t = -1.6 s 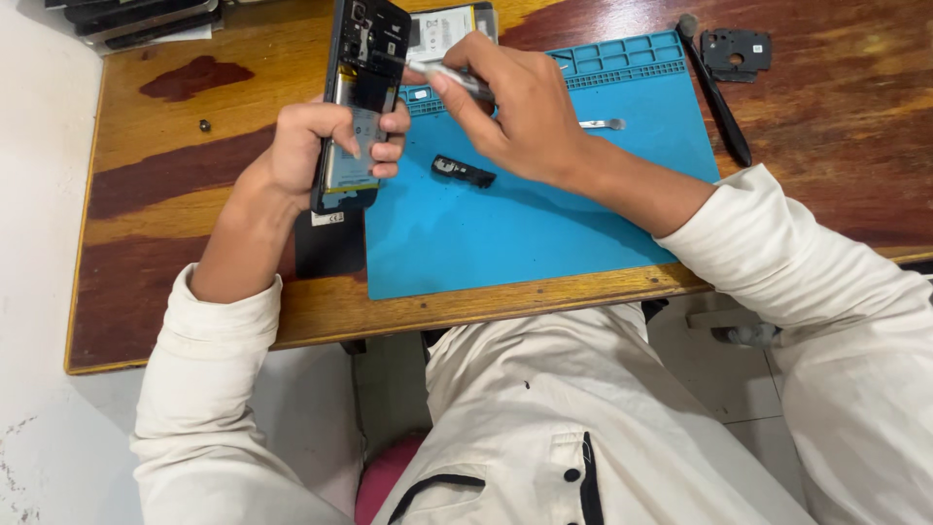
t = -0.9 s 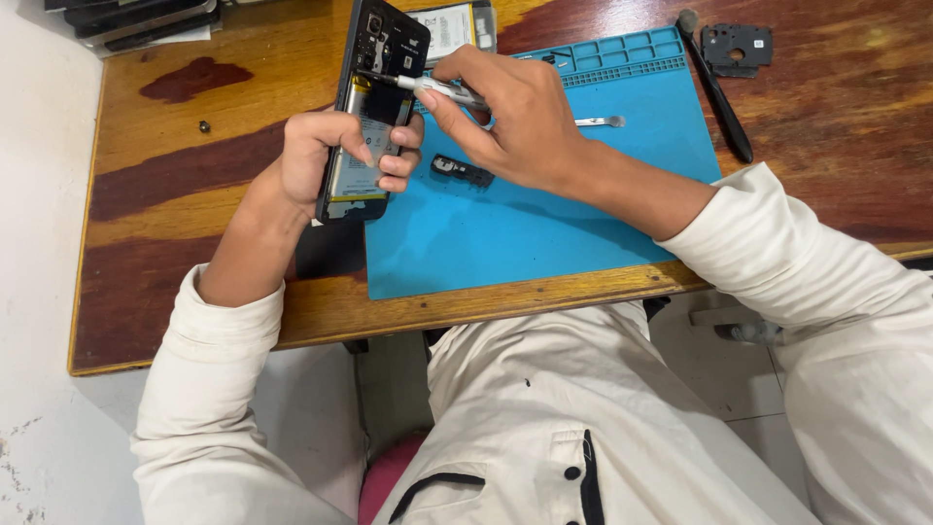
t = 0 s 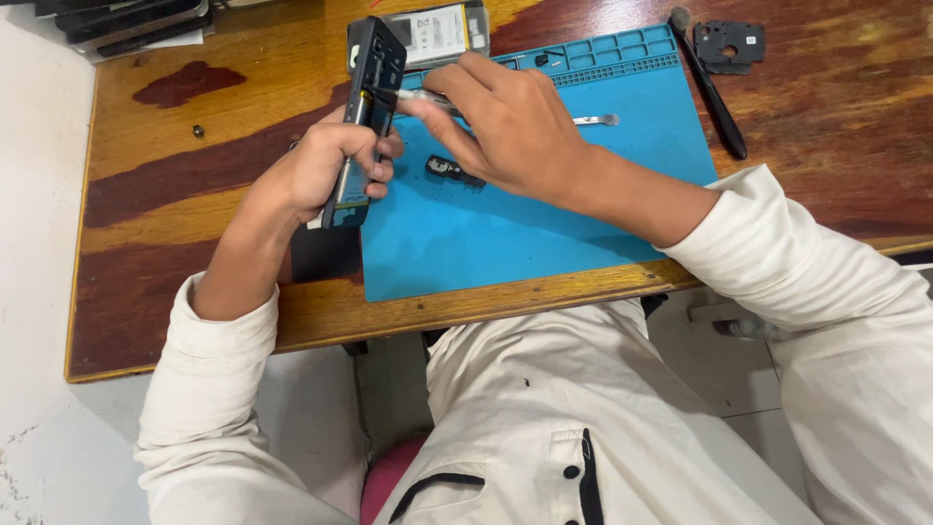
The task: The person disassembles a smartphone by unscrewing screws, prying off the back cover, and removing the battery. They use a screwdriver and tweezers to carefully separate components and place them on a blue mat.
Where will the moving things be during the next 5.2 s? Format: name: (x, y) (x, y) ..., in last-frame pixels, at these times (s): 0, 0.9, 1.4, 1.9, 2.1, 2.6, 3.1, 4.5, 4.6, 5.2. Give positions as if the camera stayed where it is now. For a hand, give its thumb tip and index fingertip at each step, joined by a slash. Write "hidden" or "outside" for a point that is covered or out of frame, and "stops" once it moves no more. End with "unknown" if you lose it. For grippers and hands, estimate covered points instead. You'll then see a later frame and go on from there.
opened black smartphone: (364, 122) (365, 121) (367, 113) (393, 131) (396, 130) (392, 124) (397, 126) (354, 89) (310, 76) (266, 72)
silver precision screwdriver: (430, 99) (432, 102) (454, 83) (441, 70) (442, 66) (451, 61) (452, 62) (463, 64) (441, 73) (461, 120)
left hand: (376, 154)/(408, 109) (377, 151)/(419, 110) (381, 149)/(406, 91) (408, 162)/(411, 84) (412, 154)/(406, 79) (408, 153)/(421, 73) (412, 157)/(421, 81) (387, 99)/(374, 49) (338, 66)/(328, 20) (269, 23)/outside
right hand: (420, 111)/(441, 96) (436, 122)/(437, 63) (432, 94)/(433, 85) (413, 106)/(408, 105) (420, 105)/(417, 107) (425, 98)/(417, 101) (419, 102)/(416, 104) (430, 90)/(427, 93) (420, 105)/(414, 104) (455, 147)/(464, 131)

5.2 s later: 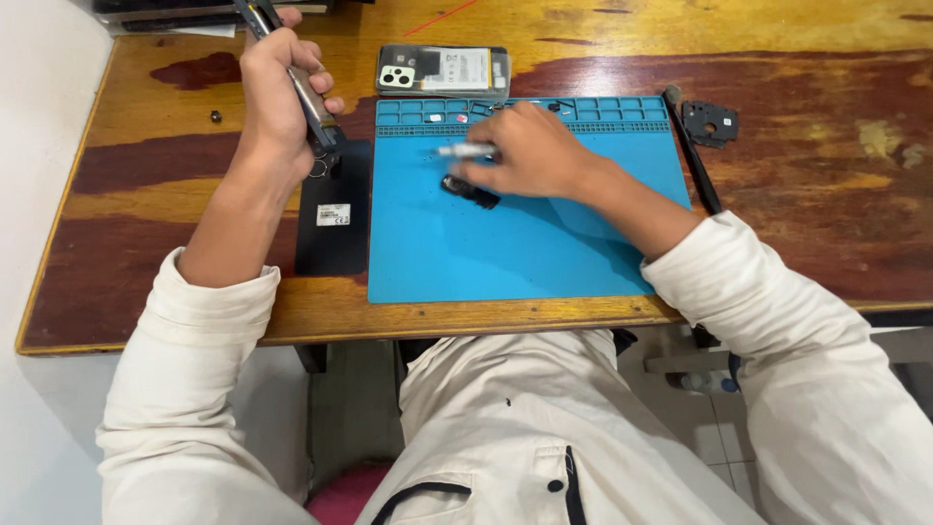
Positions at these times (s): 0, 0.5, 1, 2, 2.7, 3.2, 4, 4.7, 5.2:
opened black smartphone: (294, 76) (303, 76) (309, 79) (314, 83) (317, 85) (369, 89) (338, 79) (347, 75) (314, 58)
silver precision screwdriver: (466, 150) (483, 138) (480, 128) (468, 213) (496, 123) (522, 98) (457, 182) (551, 116) hidden
small black speaker module: (469, 191) (463, 140) (455, 158) (441, 194) (462, 113) (494, 119) stops
left hand: (309, 33)/outside (323, 33)/outside (327, 34)/outside (333, 37)/outside (338, 35)/outside (371, 78)/(430, 37) (301, 16)/(375, 12) (331, 13)/(357, 48) (310, 21)/(336, 30)
right hand: (458, 174)/(467, 161) (483, 150)/(479, 141) (476, 134)/(462, 110) (483, 219)/(456, 200) (475, 128)/(465, 105) (482, 104)/(498, 84) (452, 199)/(460, 179) (542, 120)/(542, 107) (538, 164)/(533, 148)

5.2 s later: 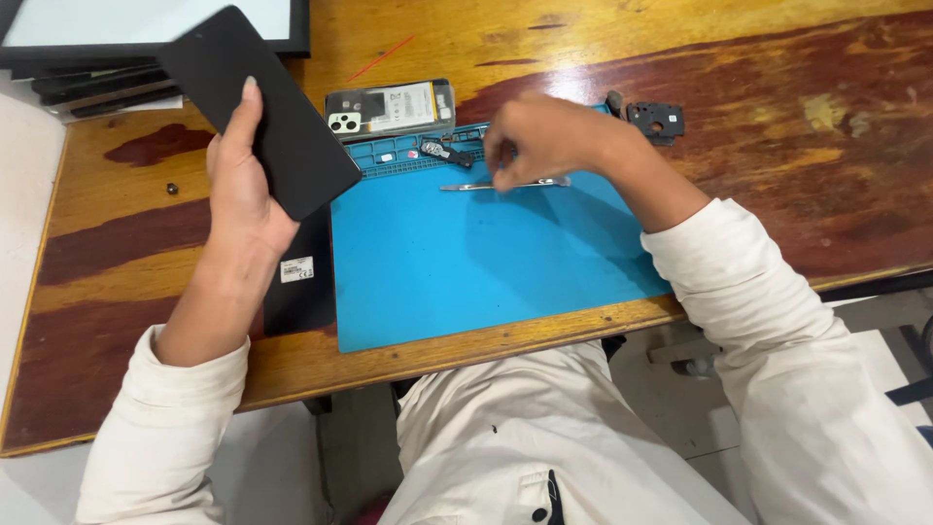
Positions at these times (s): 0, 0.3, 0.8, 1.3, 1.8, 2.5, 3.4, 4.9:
opened black smartphone: (262, 114) (301, 135) (328, 155) (358, 168) (358, 168) (344, 158) (348, 150) (373, 146)
flat metal pry tool: (504, 185) (476, 180) (388, 137) hidden hidden (340, 184) (350, 238) (397, 221)
left hand: (251, 80)/(280, 83) (280, 106)/(326, 98) (258, 103)/(344, 114) (307, 120)/(374, 115) (312, 115)/(373, 105) (289, 96)/(363, 107) (311, 87)/(351, 117) (397, 181)/(372, 96)
right hand: (501, 180)/(495, 165) (492, 196)/(486, 179) (471, 121)/(485, 124) (445, 179)/(408, 137) (449, 177)/(408, 140) (437, 179)/(393, 145) (449, 207)/(411, 192) (436, 262)/(455, 216)

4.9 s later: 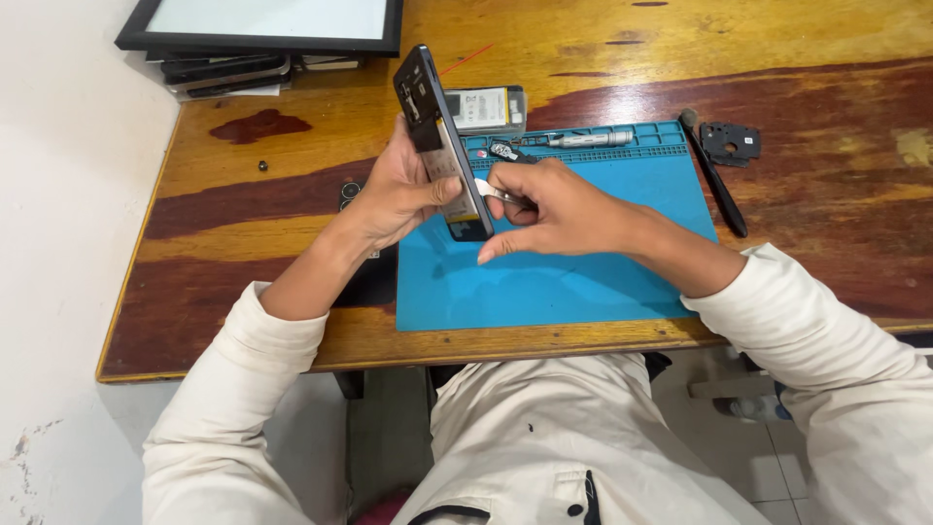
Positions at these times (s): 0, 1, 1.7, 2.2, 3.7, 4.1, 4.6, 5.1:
opened black smartphone: (443, 144) (429, 133) (439, 133) (393, 121) (413, 147) (417, 154) (430, 156) (437, 157)
flat metal pry tool: (500, 194) (486, 198) (499, 191) hidden (477, 231) (475, 209) stops
left hand: (463, 179)/(446, 99) (441, 156)/(432, 104) (447, 139)/(444, 108) (423, 119)/(413, 91) (385, 114)/(405, 124) (414, 127)/(411, 122) (422, 140)/(432, 112) (436, 149)/(437, 118)
right hand: (490, 261)/(513, 218) (471, 226)/(477, 220) (474, 211)/(491, 204) (476, 210)/(470, 170) (475, 240)/(470, 203) (471, 228)/(467, 196) (472, 223)/(465, 184) (476, 218)/(480, 191)

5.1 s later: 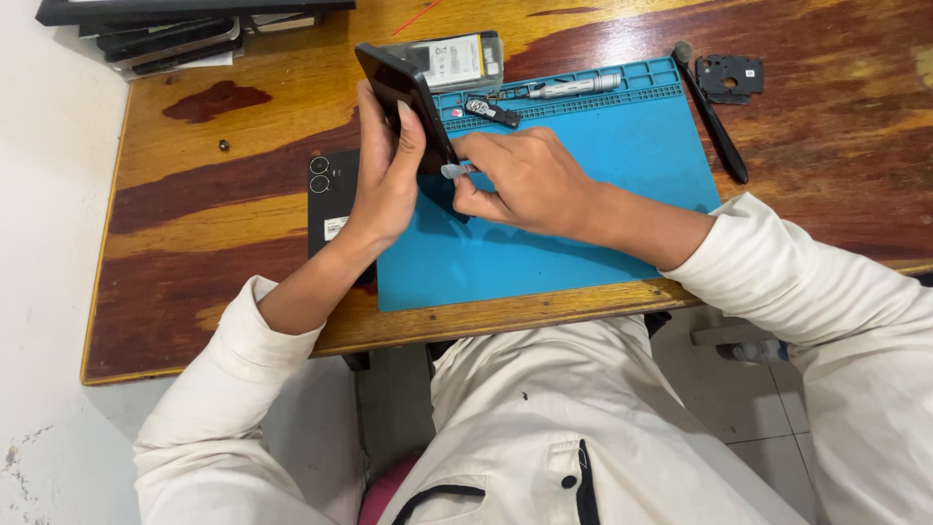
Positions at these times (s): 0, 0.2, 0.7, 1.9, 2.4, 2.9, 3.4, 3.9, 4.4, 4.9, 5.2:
opened black smartphone: (411, 120) (417, 120) (438, 133) (437, 124) (446, 125) (451, 124) (465, 134) (463, 121) (370, 133) (356, 108) (351, 103)
flat metal pry tool: (461, 169) (477, 156) (506, 151) (517, 141) (521, 127) (528, 105) (543, 89) (544, 56) (501, 124) (473, 169) (480, 166)
left hand: (409, 111)/(408, 76) (417, 116)/(408, 71) (455, 138)/(420, 73) (488, 176)/(421, 79) (502, 179)/(414, 64) (504, 172)/(430, 77) (507, 187)/(433, 69) (496, 179)/(432, 57) (331, 144)/(421, 67) (345, 93)/(382, 39) (338, 81)/(384, 41)
right hand: (459, 183)/(461, 154) (458, 175)/(457, 120) (473, 154)/(469, 121) (481, 139)/(474, 115) (494, 121)/(512, 122) (502, 101)/(526, 118) (510, 100)/(521, 114) (503, 80)/(465, 68) outside/(457, 2) (492, 169)/(479, 160) (528, 74)/(523, 59)

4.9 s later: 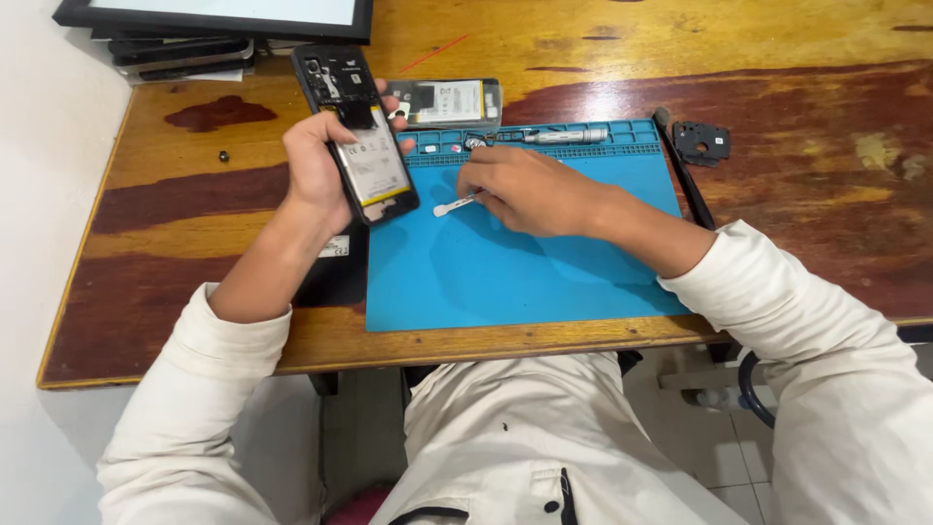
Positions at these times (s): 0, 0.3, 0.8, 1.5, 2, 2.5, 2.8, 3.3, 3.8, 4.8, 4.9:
opened black smartphone: (357, 134) (353, 129) (388, 166) (394, 189) (401, 197) (405, 206) (406, 206) (406, 205) (409, 197) (417, 181) (417, 181)
silver precision screwdriver: (564, 136) (564, 136) (559, 114) (497, 166) (475, 173) (479, 184) (481, 183) (482, 182) (486, 141) (532, 90) (537, 85)
black phone midframe: hidden hidden hidden hidden hidden hidden hidden hidden (414, 193) (487, 146) (488, 143)
left hand: (349, 119)/(389, 74) (344, 108)/(391, 77) (374, 114)/(434, 69) (379, 98)/(454, 110) (393, 106)/(464, 126) (407, 123)/(461, 140) (407, 123)/(461, 141) (407, 117)/(464, 138) (397, 108)/(451, 122) (371, 96)/(421, 85) (370, 95)/(418, 83)
right hand: (482, 203)/(470, 193) (521, 120)/(518, 106) (560, 120)/(556, 102) (485, 175)/(480, 157) (473, 186)/(467, 166) (473, 200)/(484, 159) (465, 205)/(472, 155) (467, 200)/(473, 151) (462, 182)/(497, 158) (492, 126)/(520, 112) (497, 115)/(525, 108)

